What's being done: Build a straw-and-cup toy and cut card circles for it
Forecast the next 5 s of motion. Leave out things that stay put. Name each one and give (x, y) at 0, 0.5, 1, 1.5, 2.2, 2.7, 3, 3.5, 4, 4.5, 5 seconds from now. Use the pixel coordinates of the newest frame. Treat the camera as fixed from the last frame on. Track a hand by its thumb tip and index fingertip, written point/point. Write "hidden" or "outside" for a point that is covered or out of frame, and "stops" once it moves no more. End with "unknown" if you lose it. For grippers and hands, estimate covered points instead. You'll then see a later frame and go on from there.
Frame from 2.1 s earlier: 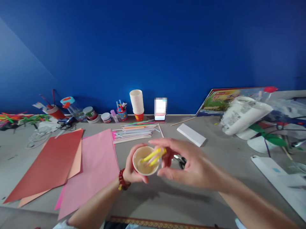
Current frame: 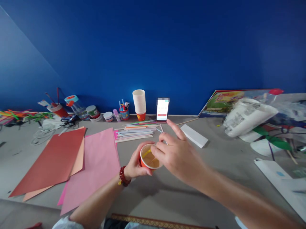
red paper cup: (150, 157) (148, 160) (147, 156) (147, 157) (144, 155) (142, 156) (142, 157) stops
yellow and pink straw assembly: (148, 153) (179, 146) (147, 153) (161, 135) (160, 138) (159, 137) (160, 137) (162, 137) (165, 137) stops
left hand: (150, 174)/(152, 143) (156, 177)/(152, 146) (157, 167)/(152, 142) (153, 170)/(148, 142) (152, 178)/(146, 141) (153, 180)/(146, 141) (153, 179)/(146, 142) (155, 176)/(150, 146) (152, 176)/(149, 144) (152, 178)/(149, 143) (153, 179)/(149, 144)
right hand: (159, 147)/(155, 154) (150, 157)/(150, 161) (156, 149)/(152, 148) (147, 149)/(141, 148) (150, 155)/(151, 161) (146, 156)/(145, 159) (146, 156)/(143, 155) (149, 154)/(144, 153) (149, 155)/(146, 155) stops

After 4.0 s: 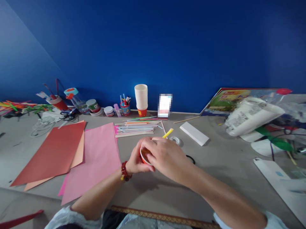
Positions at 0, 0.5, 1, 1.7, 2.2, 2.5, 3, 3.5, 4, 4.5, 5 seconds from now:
red paper cup: (145, 155) (145, 154) (144, 154) (145, 154) (148, 153) (149, 155) (149, 154) (149, 152) (151, 145) (152, 150) (151, 155)
yellow and pink straw assembly: (167, 134) (170, 136) (168, 136) (167, 134) (171, 135) (173, 136) (171, 135) (174, 136) (166, 133) (179, 137) (173, 135)
left hand: (153, 172)/(151, 140) (152, 174)/(151, 139) (153, 175)/(150, 140) (156, 174)/(153, 141) (159, 171)/(154, 140) (159, 175)/(155, 141) (162, 167)/(155, 140) (162, 166)/(153, 138) (155, 155)/(150, 132) (158, 161)/(154, 136) (160, 167)/(156, 138)
right hand: (150, 151)/(147, 151) (149, 152)/(149, 153) (148, 152)/(148, 152) (148, 150)/(147, 152) (150, 149)/(150, 152) (153, 154)/(154, 158) (152, 150)/(152, 156) (152, 150)/(152, 157) (151, 148)/(148, 145) (157, 149)/(156, 156) (153, 153)/(153, 159)

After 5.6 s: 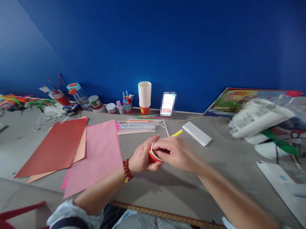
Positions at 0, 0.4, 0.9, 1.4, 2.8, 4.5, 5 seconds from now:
red paper cup: (153, 153) (153, 152) (154, 153) (154, 152) (155, 148) (158, 150) (158, 159)
yellow and pink straw assembly: (176, 134) (175, 133) (180, 135) (177, 134) (178, 136) (164, 135) (162, 139)
black-handled scissors: hidden hidden hidden hidden hidden (214, 150) (167, 146)
left hand: (163, 165)/(159, 136) (163, 164)/(158, 137) (164, 165)/(159, 137) (164, 164)/(159, 136) (159, 162)/(158, 136) (161, 157)/(155, 136) (167, 168)/(158, 145)
right hand: (157, 151)/(157, 157) (156, 150)/(159, 159) (157, 150)/(156, 155) (158, 152)/(157, 158) (163, 147)/(157, 147) (214, 155)/(211, 151) (168, 152)/(166, 150)

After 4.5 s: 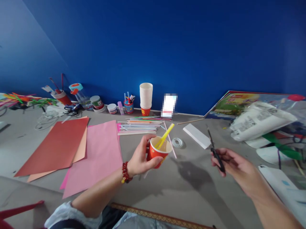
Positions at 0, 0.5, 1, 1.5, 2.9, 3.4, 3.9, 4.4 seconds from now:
red paper cup: (158, 152) (158, 161) (161, 159) (164, 150) (158, 137) (158, 138) (160, 144) (162, 147)
yellow and pink straw assembly: (165, 137) (163, 140) (155, 137) (153, 133) (142, 133) (142, 134) (143, 137) (144, 138)
black-handled scissors: (215, 153) (168, 147) (185, 156) (180, 177) hidden (174, 168) (175, 167) (177, 170)
left hand: (161, 159)/(156, 137) (167, 170)/(158, 147) (162, 158)/(153, 153) (161, 153)/(159, 152) (153, 147)/(157, 146) (152, 148)/(156, 147) (153, 148)/(156, 148) (154, 149)/(157, 151)
right hand: (215, 158)/(212, 154) (169, 154)/(167, 152) (189, 161)/(184, 160) (184, 188)/(180, 189) unknown

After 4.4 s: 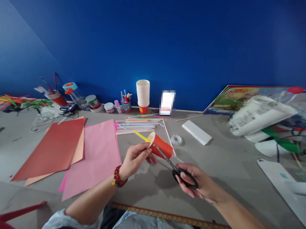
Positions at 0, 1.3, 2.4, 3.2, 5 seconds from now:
red paper cup: (161, 146) (163, 166) (164, 162) (165, 158) (155, 140)
yellow and pink straw assembly: (142, 137) (151, 143) (148, 141) (147, 141) (138, 135)
black-handled scissors: (176, 169) (187, 170) (187, 167) (184, 167) (206, 166)
left hand: (152, 149)/(156, 150) (155, 156)/(159, 160) (155, 155)/(157, 161) (155, 153)/(161, 155) (148, 146)/(151, 143)
right hand: (178, 172)/(179, 181) (191, 182)/(202, 179) (193, 167)/(201, 173) (194, 168)/(198, 174) (215, 168)/(192, 176)

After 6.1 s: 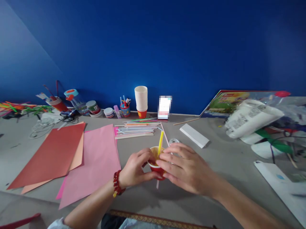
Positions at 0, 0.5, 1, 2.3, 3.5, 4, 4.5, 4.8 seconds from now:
red paper cup: (156, 164) (157, 158) (154, 163) (152, 153) (150, 158) (151, 159) (154, 162) (153, 164)
yellow and pink straw assembly: (160, 145) (165, 157) hidden (153, 153) (178, 137) (177, 138) (147, 162) (146, 163)
left hand: (161, 176)/(155, 166) (158, 170)/(154, 146) (161, 179)/(160, 152) (156, 167)/(153, 145) (158, 172)/(154, 144) (159, 174)/(157, 146) (159, 176)/(159, 148) (160, 177)/(161, 154)
right hand: (167, 171)/(158, 165) (167, 176)/(160, 170) (162, 160)/(162, 164) (158, 153)/(161, 160) (152, 156)/(158, 164) (151, 157)/(157, 164) (155, 156)/(160, 162) (151, 156)/(158, 166)

